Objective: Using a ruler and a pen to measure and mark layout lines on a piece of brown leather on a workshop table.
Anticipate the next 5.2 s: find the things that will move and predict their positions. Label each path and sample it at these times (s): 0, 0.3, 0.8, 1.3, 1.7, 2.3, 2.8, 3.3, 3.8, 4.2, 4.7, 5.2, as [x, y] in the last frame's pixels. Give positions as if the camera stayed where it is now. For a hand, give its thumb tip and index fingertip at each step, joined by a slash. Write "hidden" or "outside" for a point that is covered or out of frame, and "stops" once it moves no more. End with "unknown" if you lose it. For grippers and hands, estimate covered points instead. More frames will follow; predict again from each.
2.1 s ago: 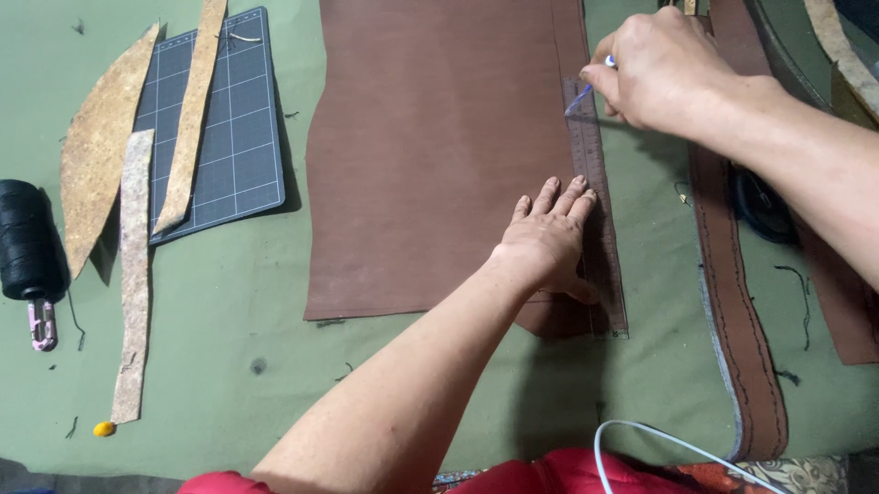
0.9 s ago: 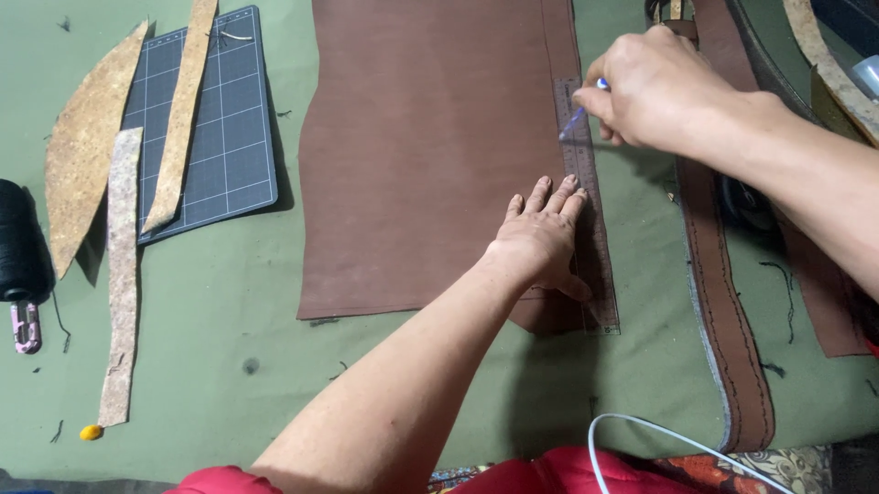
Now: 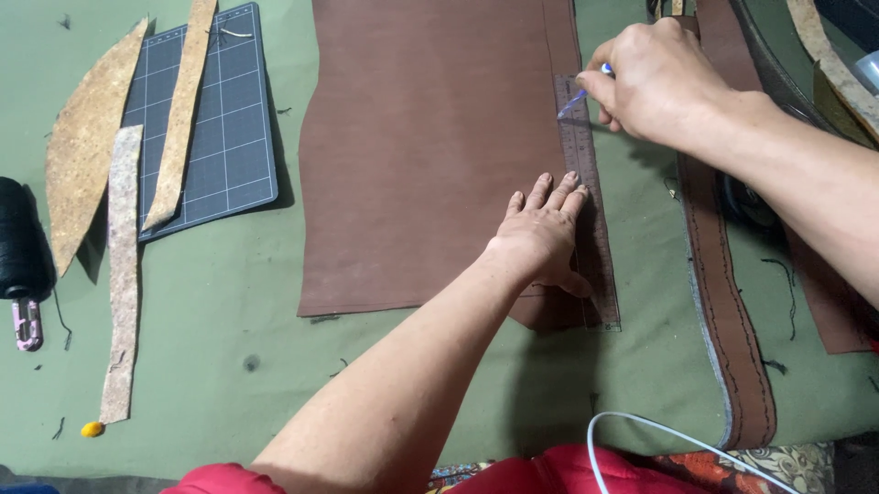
blue and white pen: [584, 92] [588, 122] [663, 119] [741, 194] [736, 200] [751, 210] [699, 175] [654, 132] [619, 140] [603, 139] [593, 134] [595, 160]
left hand: [589, 302]/[580, 187] [588, 300]/[580, 187] [588, 302]/[581, 187] [587, 298]/[581, 190] [588, 300]/[582, 191] [595, 288]/[595, 257] [592, 290]/[593, 270] [593, 292]/[588, 276] [591, 290]/[592, 267] stops
right hand: [580, 77]/[588, 102] [582, 108]/[593, 130] [668, 78]/[688, 117] [638, 206]/[608, 173] [642, 212]/[606, 184] [629, 208]/[602, 187] [670, 166]/[617, 100] [697, 54]/[707, 3] [629, 120]/[629, 45] [610, 125]/[598, 60] [602, 120]/[583, 62] [611, 142]/[586, 91]

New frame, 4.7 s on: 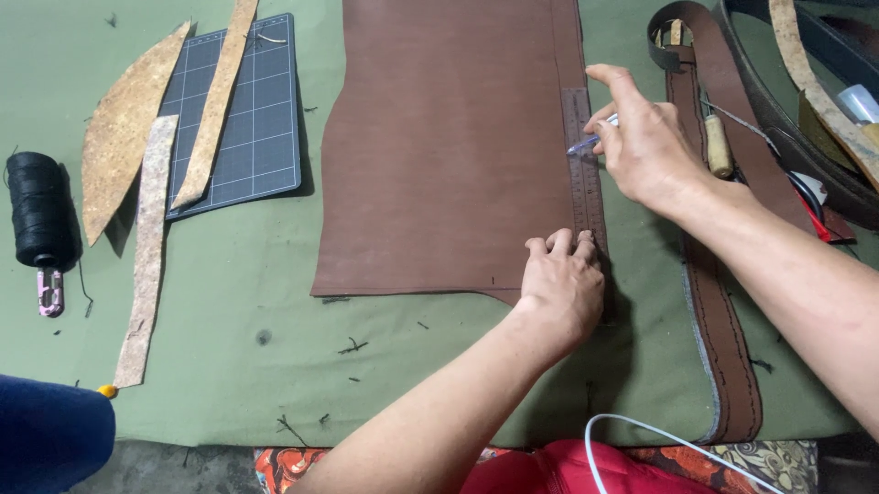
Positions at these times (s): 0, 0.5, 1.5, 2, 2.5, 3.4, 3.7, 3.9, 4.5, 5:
blue and white pen: [593, 137] [594, 161] [593, 183] [602, 198] [600, 189] hidden hidden hidden [634, 206] [639, 185]
left hand: [589, 288]/[592, 266] [588, 289]/[592, 266] [588, 284]/[590, 258] [590, 288]/[592, 266] [588, 289]/[593, 268] [585, 282]/[588, 258] [585, 299]/[588, 273] [579, 311]/[584, 276] [579, 311]/[590, 269] [600, 319]/[594, 305]
right hand: [602, 124]/[587, 72] [609, 144]/[588, 98] [612, 161]/[597, 120] [613, 181]/[597, 152] [611, 171]/[594, 141] [632, 230]/[594, 223] [625, 228]/[594, 223] [624, 227]/[594, 225] [622, 216]/[589, 204] [635, 161]/[616, 169]

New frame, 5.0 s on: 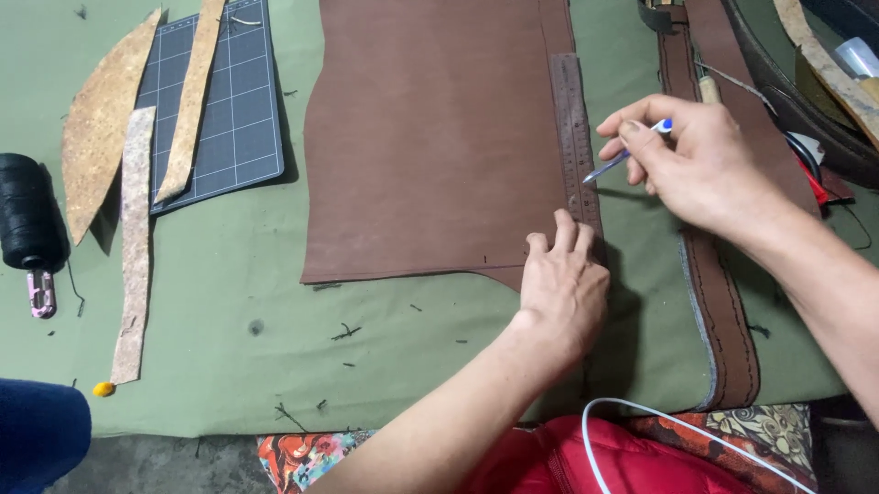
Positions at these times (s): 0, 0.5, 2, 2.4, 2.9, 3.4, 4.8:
blue and white pen: [626, 152] [604, 163] [602, 172] [607, 218] hidden hidden hidden
left hand: [593, 292]/[587, 279] [593, 286]/[589, 254] [593, 291]/[592, 262] [594, 288]/[590, 262] [590, 294]/[589, 258] [579, 296]/[577, 255] [584, 313]/[581, 285]
right hand: [621, 127]/[602, 137] [600, 137]/[582, 152] [606, 149]/[587, 156] [606, 207]/[587, 205] [627, 166]/[598, 169] [614, 205]/[583, 192] [614, 207]/[572, 185]

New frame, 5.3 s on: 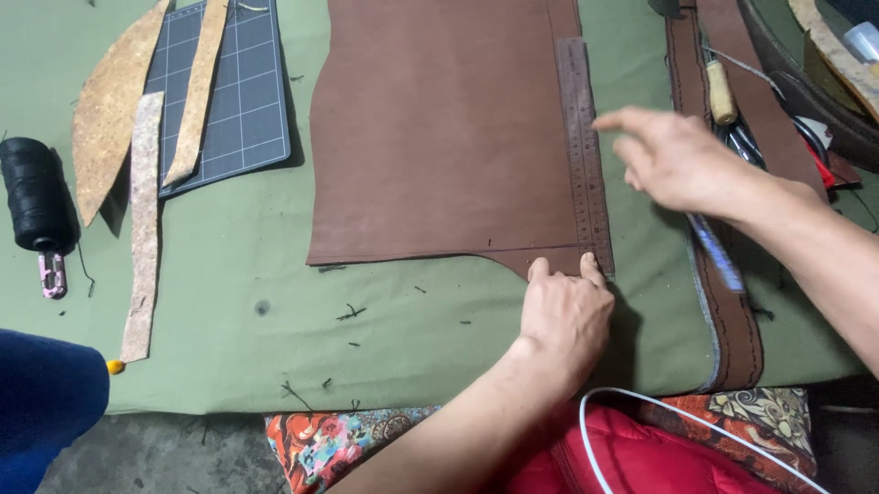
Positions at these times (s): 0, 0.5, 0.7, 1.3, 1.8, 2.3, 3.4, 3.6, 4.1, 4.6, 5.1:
blue and white pen: [700, 228] [690, 199] [679, 216] [696, 185] [660, 179] [631, 224] [613, 220] [616, 239] [621, 248] [613, 210] [669, 212]
left hand: [584, 301]/[588, 254] [584, 304]/[589, 253] [584, 303]/[589, 252] [581, 303]/[589, 253] [583, 299]/[589, 252] [588, 304]/[588, 251] [596, 305]/[593, 257] [598, 308]/[599, 263] [604, 309]/[600, 268] [595, 306]/[592, 256] [589, 307]/[589, 255]
right hand: [618, 144]/[594, 124] [703, 62]/[706, 51] [664, 166]/[672, 100] [702, 151]/[698, 134] [675, 159]/[656, 166] [639, 223]/[627, 211] [617, 227]/[606, 213] [621, 247]/[607, 231] [628, 256]/[614, 240] [622, 217]/[609, 201] [681, 190]/[671, 210]

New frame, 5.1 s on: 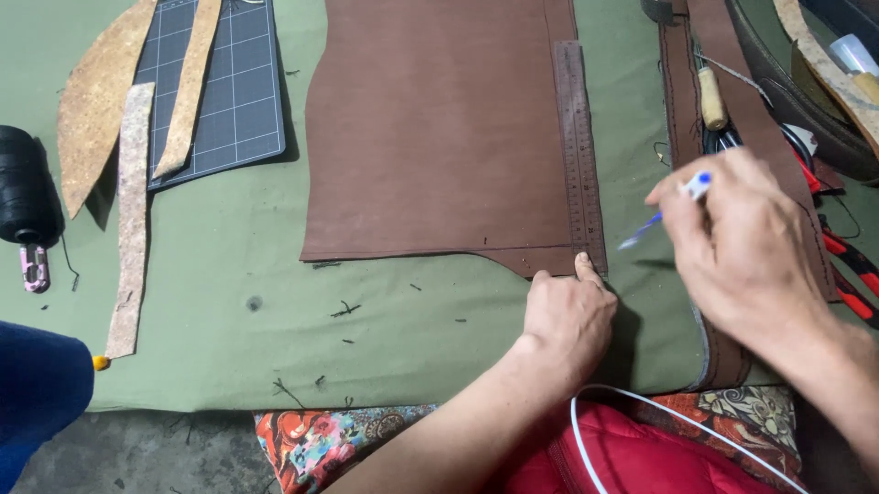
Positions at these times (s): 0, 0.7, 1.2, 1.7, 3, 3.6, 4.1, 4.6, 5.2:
blue and white pen: [665, 213] [703, 258] [708, 252] [654, 235] [605, 246] [612, 258] [620, 247] [607, 237] [774, 230]
left hand: [583, 307]/[584, 255] [575, 279]/[577, 279] [535, 217]/[587, 203] [524, 220]/[588, 203] [528, 223]/[586, 202] [523, 223]/[588, 203] stops
right hand: [677, 190]/[667, 211] [630, 273]/[592, 236] [640, 265]/[594, 239] [632, 242]/[609, 225] [607, 266]/[588, 250] [620, 270]/[601, 262] [628, 263]/[606, 251] [611, 253]/[594, 239] [768, 210]/[739, 227]

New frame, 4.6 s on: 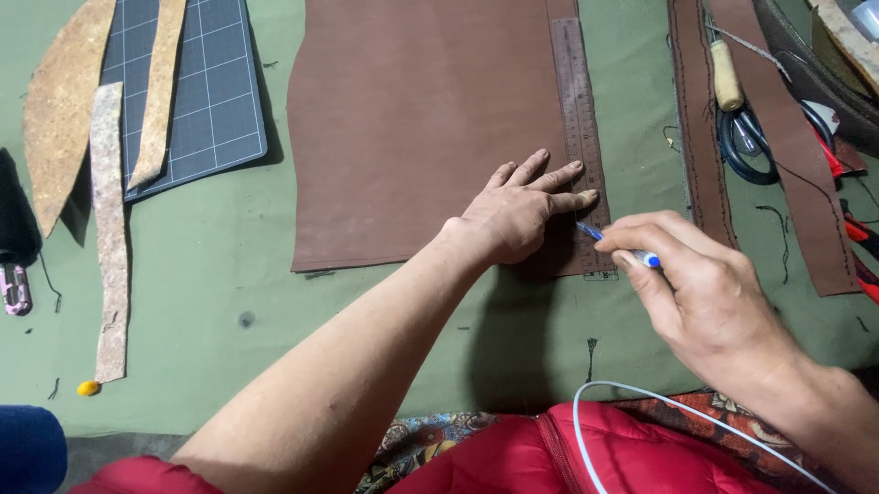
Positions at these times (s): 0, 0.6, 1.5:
blue and white pen: [617, 243] [803, 232] [640, 281]
right hand: [622, 260]/[603, 245] [796, 210]/[763, 228] [614, 284]/[615, 254]

